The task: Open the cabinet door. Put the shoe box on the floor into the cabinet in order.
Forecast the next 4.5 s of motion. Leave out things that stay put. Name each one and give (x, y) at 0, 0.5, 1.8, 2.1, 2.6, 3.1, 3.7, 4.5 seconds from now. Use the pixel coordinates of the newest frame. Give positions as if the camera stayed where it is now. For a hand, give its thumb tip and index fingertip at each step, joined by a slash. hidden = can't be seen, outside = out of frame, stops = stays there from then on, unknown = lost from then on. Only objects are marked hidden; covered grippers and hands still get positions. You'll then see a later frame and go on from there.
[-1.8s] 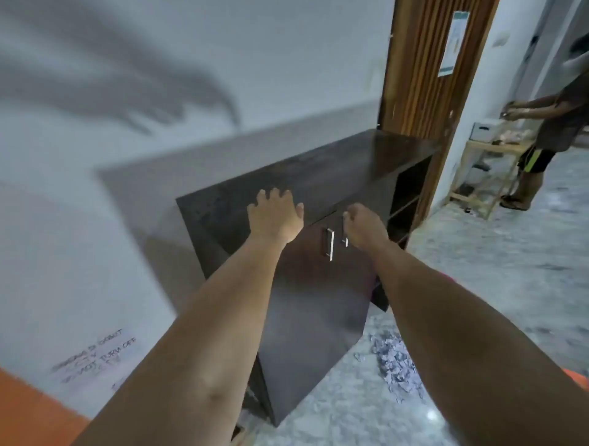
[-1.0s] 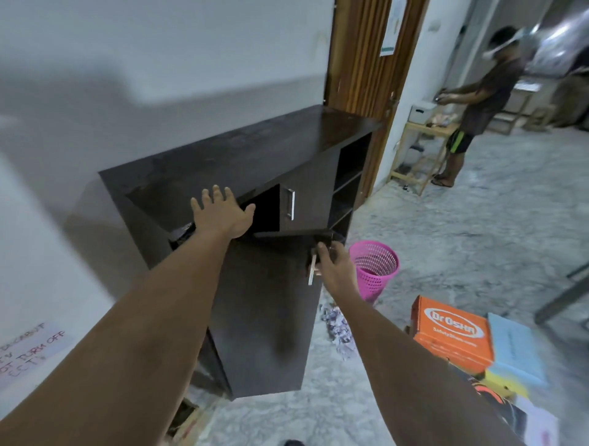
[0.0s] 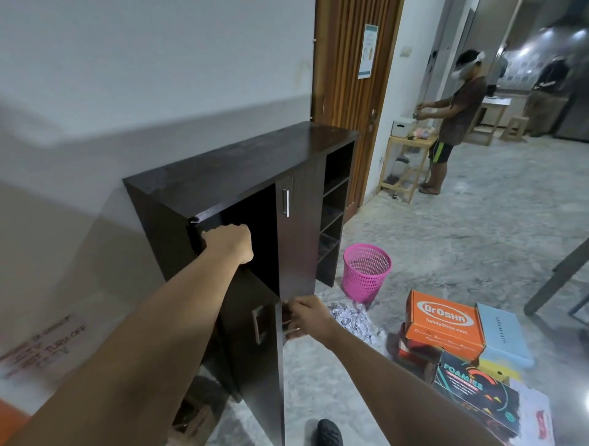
dark left cabinet door: (258, 345) (227, 435) stops
dark right cabinet door: (300, 230) (300, 230) (352, 224) (356, 220) (355, 223) (342, 219) stops
left hand: (236, 250)/(239, 232) (274, 179)/(267, 167) (298, 174)/(287, 160) (314, 187)/(300, 158) (312, 189)/(300, 158) (354, 250)/(349, 232) (430, 324)/(424, 312) (450, 369)/(442, 366)
right hand: (287, 302)/(279, 315) (296, 210)/(299, 204) (376, 205)/(382, 200) (375, 201)/(402, 189) (375, 202)/(398, 190) (408, 253)/(429, 249) (511, 380)/(533, 388) (505, 401)/(522, 422)

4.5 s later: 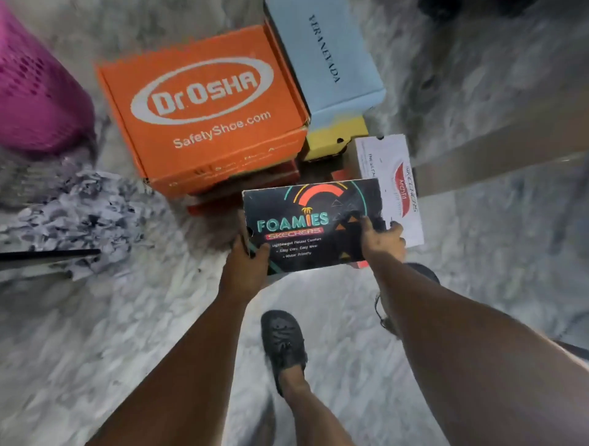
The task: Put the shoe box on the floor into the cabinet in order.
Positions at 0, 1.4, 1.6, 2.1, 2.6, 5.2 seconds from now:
black Foamies shoe box: (313, 225) outside outside outside stops
left hand: (268, 241)/(254, 233) outside outside outside (195, 259)/(199, 266) outside
right hand: (365, 217)/(389, 226) outside outside outside (212, 222)/(224, 217) outside

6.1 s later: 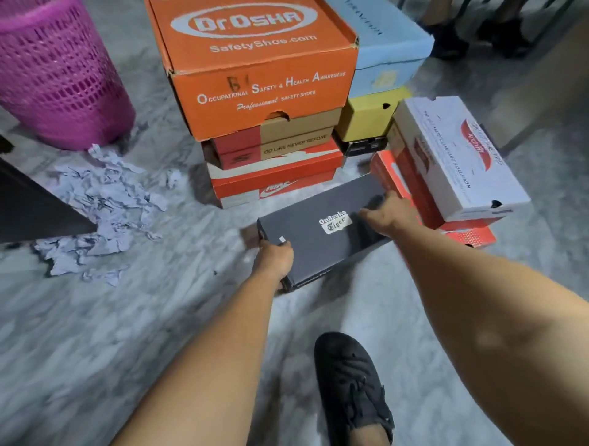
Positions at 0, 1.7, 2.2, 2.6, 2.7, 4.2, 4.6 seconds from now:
white Skechers shoe box: (457, 161) hidden hidden hidden hidden (442, 165) (191, 269)

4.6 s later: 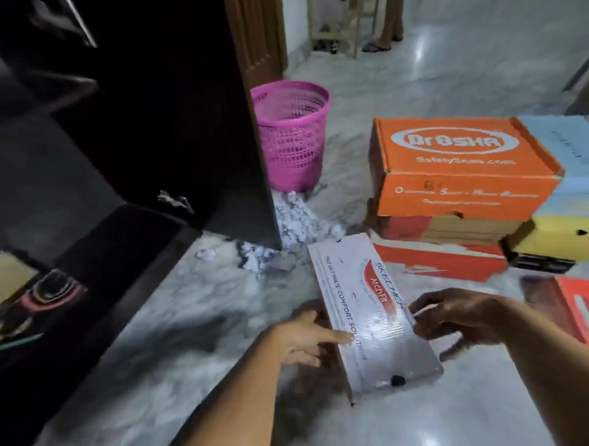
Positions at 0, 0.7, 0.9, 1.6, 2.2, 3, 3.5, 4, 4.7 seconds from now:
white Skechers shoe box: (373, 313) (116, 244) (106, 239) (96, 233) hidden hidden (125, 246) stops
red GoWalk 4 shoe box: (566, 308) (566, 308) (566, 308) (566, 308) (566, 308) outside (302, 323) (71, 242) (60, 213)
left hand: (358, 341)/(322, 315) (140, 268)/(126, 264) (115, 249)/(89, 253) (112, 242)/(86, 250) (361, 273)/(357, 275) (580, 350)/(546, 344) (295, 313)/(277, 317) (94, 240)/(91, 250) (61, 212)/(33, 220)
right hand: (422, 338)/(413, 323) (170, 250)/(157, 236) (148, 240)/(143, 231) (138, 224)/(133, 210) (406, 271)/(404, 275) outside (341, 340)/(339, 293) (150, 241)/(167, 216) (102, 202)/(108, 190)

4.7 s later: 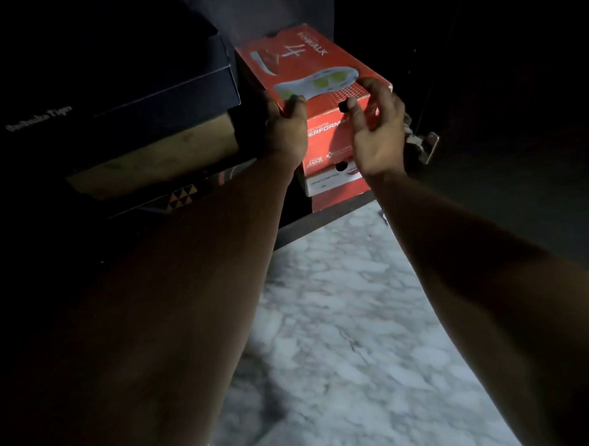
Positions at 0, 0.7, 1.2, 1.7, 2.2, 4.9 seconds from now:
red GoWalk 4 shoe box: (311, 92) (329, 116) stops
left hand: (298, 93)/(265, 92) (434, 238)/(423, 225) unknown
right hand: (351, 100)/(360, 84) outside unknown

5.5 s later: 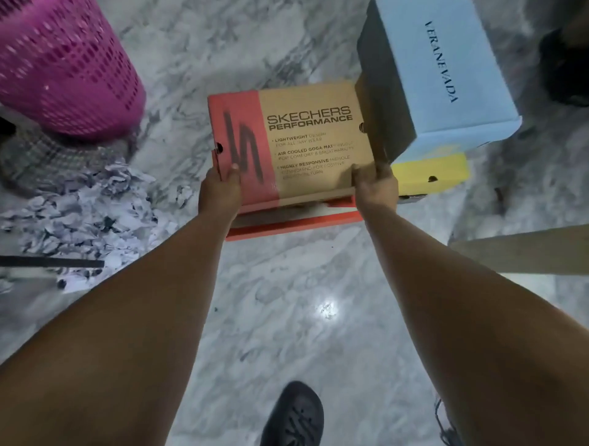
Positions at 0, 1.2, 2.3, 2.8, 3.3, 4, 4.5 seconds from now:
red Nike shoe box: (293, 222) (293, 222) (293, 222) (293, 222) (293, 222) (264, 210) hidden

